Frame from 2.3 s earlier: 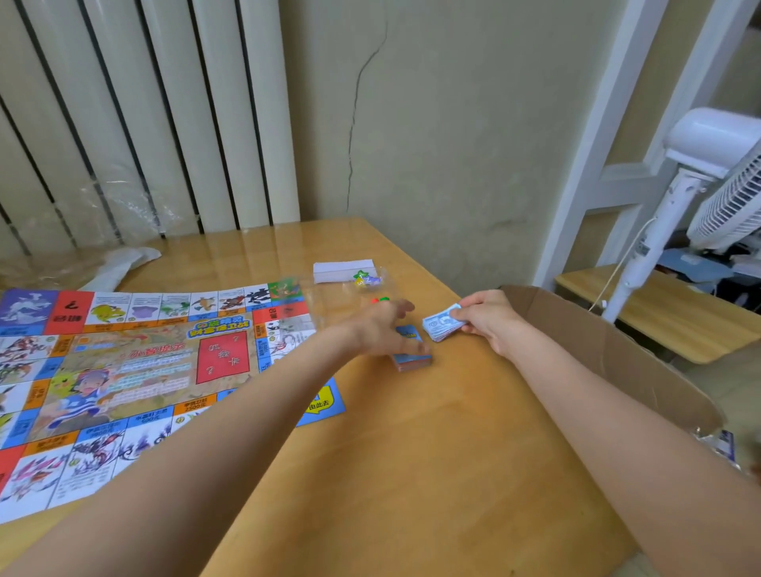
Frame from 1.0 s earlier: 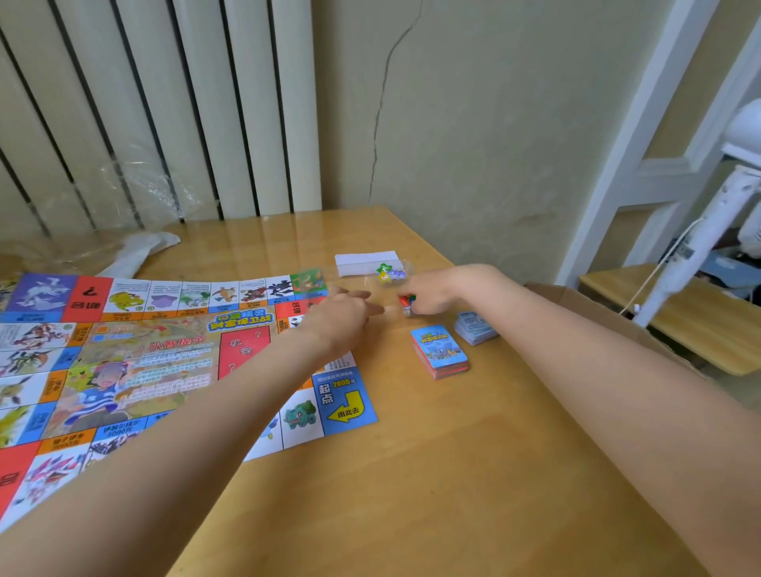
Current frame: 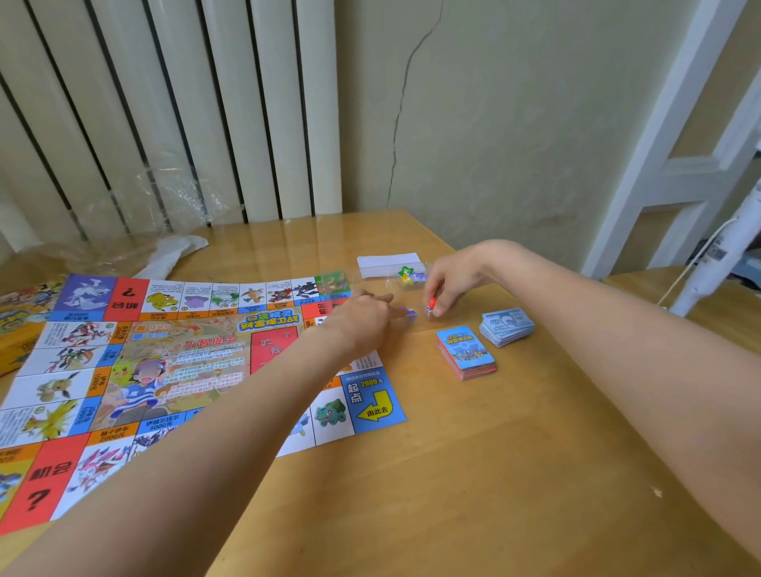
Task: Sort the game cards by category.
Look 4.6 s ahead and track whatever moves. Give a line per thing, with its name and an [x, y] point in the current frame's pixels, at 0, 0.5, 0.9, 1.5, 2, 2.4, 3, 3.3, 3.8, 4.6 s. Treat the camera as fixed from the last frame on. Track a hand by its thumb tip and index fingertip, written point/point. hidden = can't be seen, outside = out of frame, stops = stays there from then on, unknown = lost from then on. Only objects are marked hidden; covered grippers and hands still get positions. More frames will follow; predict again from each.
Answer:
bunch of colored pawns and die: [430, 306] [434, 306] [416, 280] [416, 306] [423, 314] stops
bunch of small green and multicolored tokens: [410, 276] [410, 276] [410, 276] [410, 276] [410, 276] [410, 276] [390, 262] [381, 255] stops
left hand: [384, 316]/[409, 306] [397, 319]/[401, 317] [377, 296]/[383, 294] [396, 270]/[367, 291] [404, 320]/[417, 304] [378, 274]/[382, 255] [382, 291]/[362, 306] stops
right hand: [432, 316]/[425, 311] [432, 312]/[425, 310] [415, 290]/[410, 285] [410, 316]/[404, 308] [428, 326]/[420, 302] [412, 257]/[403, 253] [388, 261]/[377, 260] [403, 261]/[376, 245] [398, 263]/[380, 263] [381, 260]/[380, 268]

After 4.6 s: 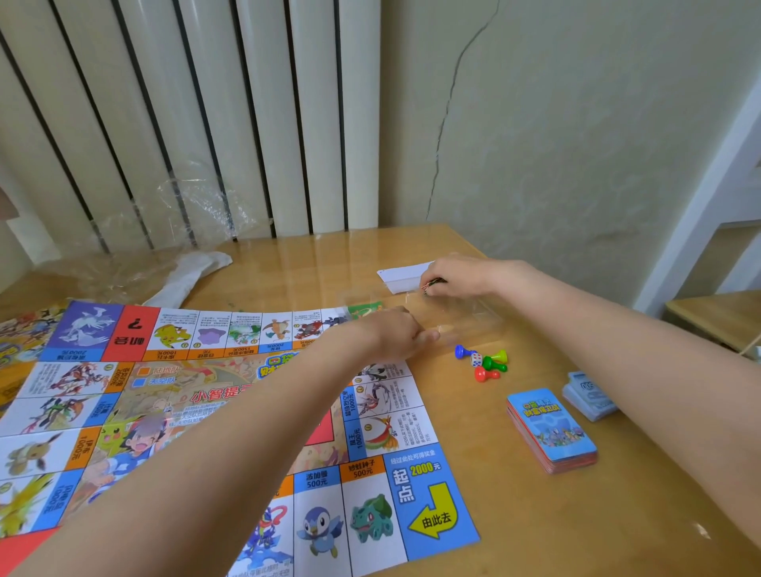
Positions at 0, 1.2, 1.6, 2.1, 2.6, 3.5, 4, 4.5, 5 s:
deck of mixed game cards: [551, 428] [551, 428] [551, 428] [551, 428] [549, 425] [549, 424] [520, 400] [440, 401] [412, 402]
bunch of small green and multicolored tokens: [435, 283] [509, 294] [539, 341] [545, 350] stops
blue card with yellow game logo: [552, 422] [552, 422] [552, 422] [552, 422] [548, 420] [554, 425] [537, 409] [472, 414] [504, 386]
left hand: [433, 333]/[405, 341] [433, 334]/[415, 339] [424, 321]/[417, 331] [435, 303]/[447, 292] [512, 406]/[508, 376] [500, 396]/[512, 396] [506, 338]/[575, 390] [463, 384]/[480, 385] [420, 386]/[435, 381]
right hand: [427, 290]/[425, 297] [507, 305]/[493, 296] [539, 354]/[516, 334] [542, 302]/[514, 300] [563, 457]/[513, 390] [565, 475]/[518, 398] [512, 461]/[505, 414] [465, 400]/[466, 363] [492, 377]/[509, 365]

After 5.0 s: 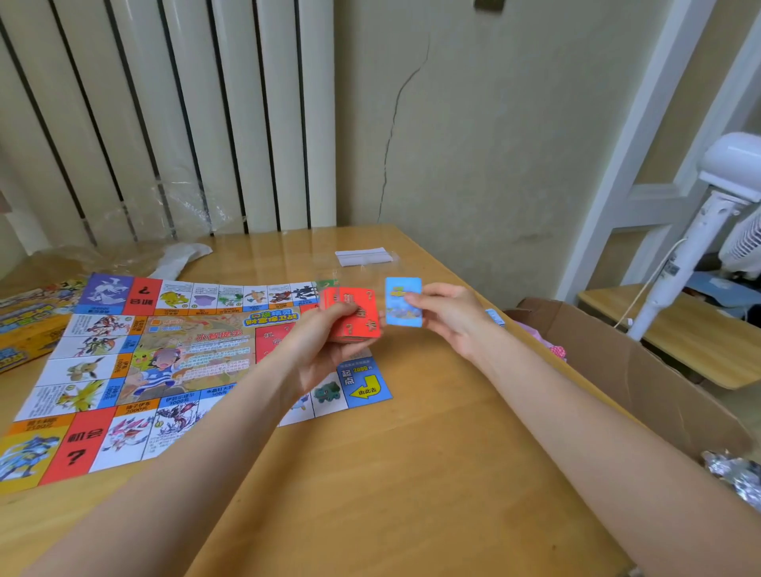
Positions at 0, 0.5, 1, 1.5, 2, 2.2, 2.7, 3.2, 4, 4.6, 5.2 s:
deck of mixed game cards: [351, 315] [339, 323] [354, 326] [341, 347] [354, 349] [323, 332] [331, 332] [348, 352] [337, 366] [347, 336] [322, 325]
blue card with yellow game logo: [403, 301] [394, 344] [396, 353] [396, 353] [396, 353] [396, 353] hidden hidden hidden hidden hidden
red chance card: [357, 312] [348, 323] [379, 324] [421, 391] [416, 397] [416, 397] [416, 397] [416, 397] hidden hidden hidden
blue-bordered character card: hidden hidden hidden [361, 347] [393, 349] [411, 312] [394, 347] stops
red chance card: hidden hidden hidden hidden [354, 347] [330, 330] [350, 338] [428, 381] hidden hidden hidden
red chance card: hidden hidden hidden hidden hidden hidden hidden [361, 354] [421, 394] stops
blue-bordered character card: hidden hidden hidden hidden hidden hidden hidden hidden [352, 367] [377, 336] [402, 332]
left hand: [356, 307]/[366, 306] [351, 318]/[349, 313] [375, 322]/[376, 317] [358, 348]/[358, 338] [372, 345]/[376, 339] [337, 329]/[346, 321] [355, 338]/[352, 325] [365, 349]/[373, 343] [356, 354]/[356, 347] [365, 323]/[373, 323] [338, 320]/[335, 318]
right hand: [403, 306]/[414, 299] [393, 345]/[414, 337] [382, 324]/[391, 329] [416, 392]/[435, 388] [395, 331]/[410, 336] [406, 309]/[417, 314] [382, 321]/[400, 319] [425, 374]/[437, 366] [420, 389]/[435, 387] [377, 333]/[386, 337] [400, 328]/[410, 336]

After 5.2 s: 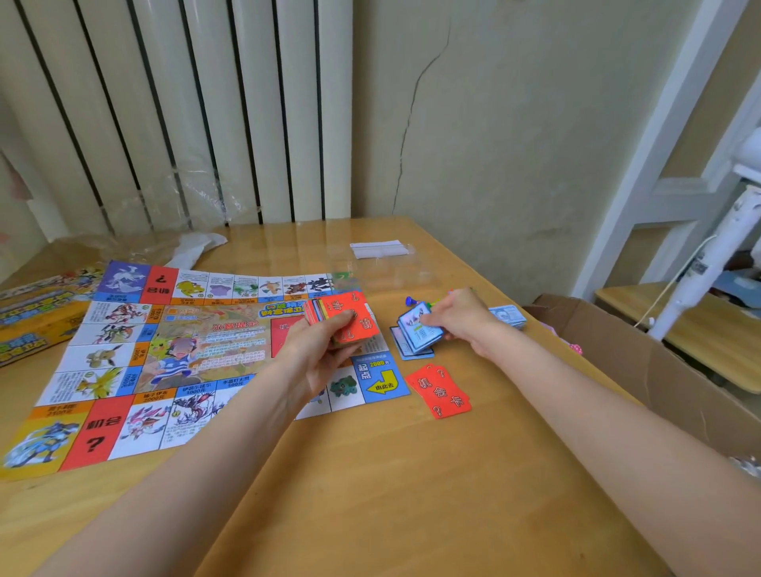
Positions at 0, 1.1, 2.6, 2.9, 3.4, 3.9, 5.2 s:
deck of mixed game cards: [339, 319] [362, 334] [361, 328] [365, 331] [379, 346] [364, 385] [341, 327]
blue-bordered character card: [420, 327] hidden hidden hidden hidden [415, 348] [415, 348]
red chance card: [353, 316] [415, 324] [440, 392] stops
bunch of yellow-bordered character cards: hidden [382, 335] [409, 323] [415, 330] [442, 344] [502, 419] [477, 457]
blue-bordered character card: hidden hidden hidden hidden hidden [374, 387] [434, 304]
left hand: [355, 313]/[352, 312] [385, 331]/[384, 326] [384, 332]/[386, 319] [387, 333]/[391, 321] [402, 354]/[406, 341] [387, 383]/[387, 371] [349, 330]/[361, 320]
right hand: [418, 324]/[427, 331] [416, 324]/[424, 324] [409, 324]/[414, 319] [413, 327]/[417, 327] [438, 340]/[446, 344] [498, 405]/[521, 406] [435, 302]/[443, 301]

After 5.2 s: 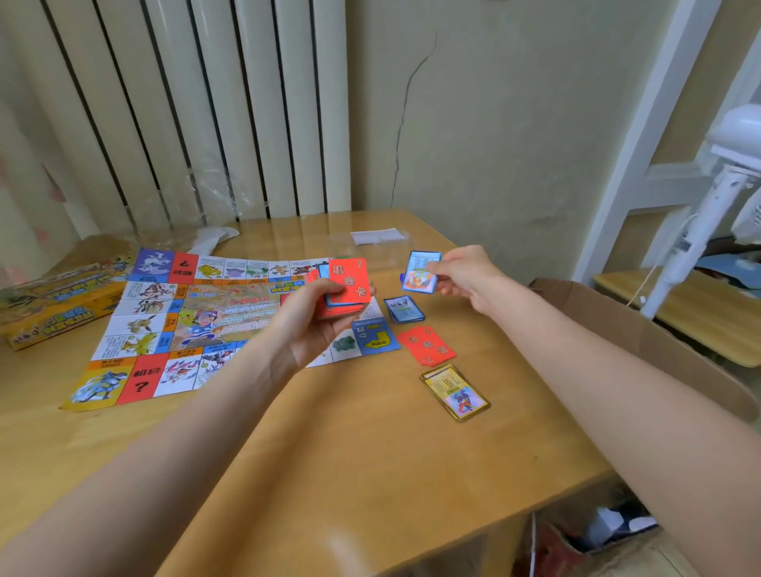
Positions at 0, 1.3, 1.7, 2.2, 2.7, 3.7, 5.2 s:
deck of mixed game cards: [340, 288] [356, 310] [359, 306] [341, 298] [353, 295] [344, 291] [361, 308]
blue-bordered character card: [421, 271] [401, 307] [401, 307] [401, 307] hidden hidden hidden
red chance card: [348, 281] [424, 340] [427, 346] [427, 346] [427, 346] [427, 346] hidden
blue-bordered character card: hidden [368, 303] [383, 297] [403, 282] [410, 305] stops
red chance card: hidden hidden [354, 303] [346, 298] [371, 297] [424, 309] [430, 338]
left hand: [346, 290]/[356, 283] [368, 311]/[372, 305] [381, 305]/[379, 300] [355, 295]/[363, 289] [379, 291]/[374, 285] [362, 289]/[360, 284] [380, 311]/[375, 303]
right hand: [423, 270]/[429, 269] [421, 339]/[433, 326] [390, 288]/[397, 304] [403, 281]/[414, 287] [375, 269]/[388, 291] [413, 299]/[430, 301] [428, 345]/[447, 329]

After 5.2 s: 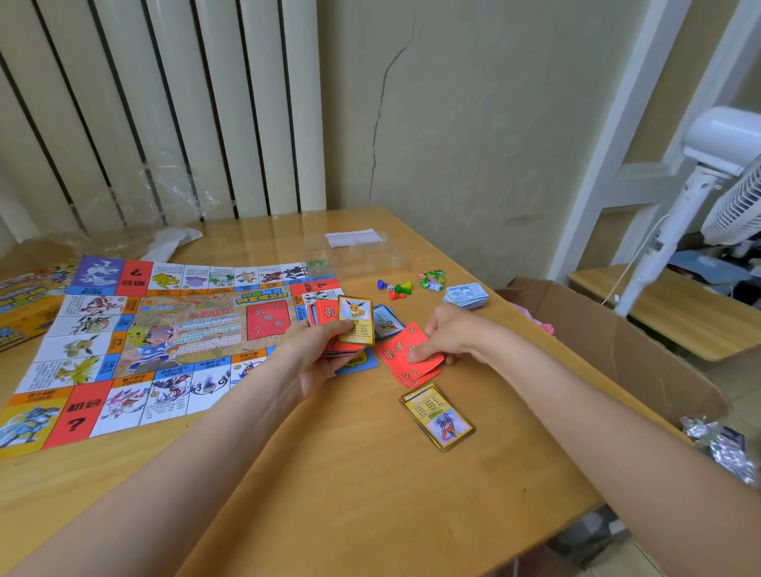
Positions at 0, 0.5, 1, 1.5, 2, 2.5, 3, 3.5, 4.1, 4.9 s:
deck of mixed game cards: [333, 324] [349, 332] [353, 338] [360, 332] [355, 328] [357, 320] [314, 303] [316, 315] [367, 340] [369, 334]
red chance card: [409, 353] [411, 355] [424, 355] [444, 352] [444, 323] [410, 304] [424, 283] [400, 300] [489, 363] [426, 359]
blue-bordered character card: hidden hidden hidden hidden [445, 357] [392, 325] [399, 286] [382, 323] hidden hidden
red chance card: hidden hidden hidden hidden hidden hidden [336, 300] [339, 318] [391, 342] [390, 335]
left hand: [354, 326]/[348, 318] [367, 334]/[362, 324] [367, 342]/[365, 330] [376, 333]/[375, 323] [369, 329]/[367, 318] [382, 323]/[378, 314] [334, 301]/[327, 296] [338, 319]/[330, 312] [390, 345]/[382, 337] [392, 337]/[387, 334]
right hand: [407, 361]/[426, 343] [400, 356]/[413, 338] [417, 348]/[417, 325] [433, 350]/[425, 327] [434, 329]/[426, 303] [399, 306]/[396, 287] [413, 287]/[412, 269] [389, 307]/[393, 286] [482, 372]/[483, 340] [412, 353]/[422, 331]

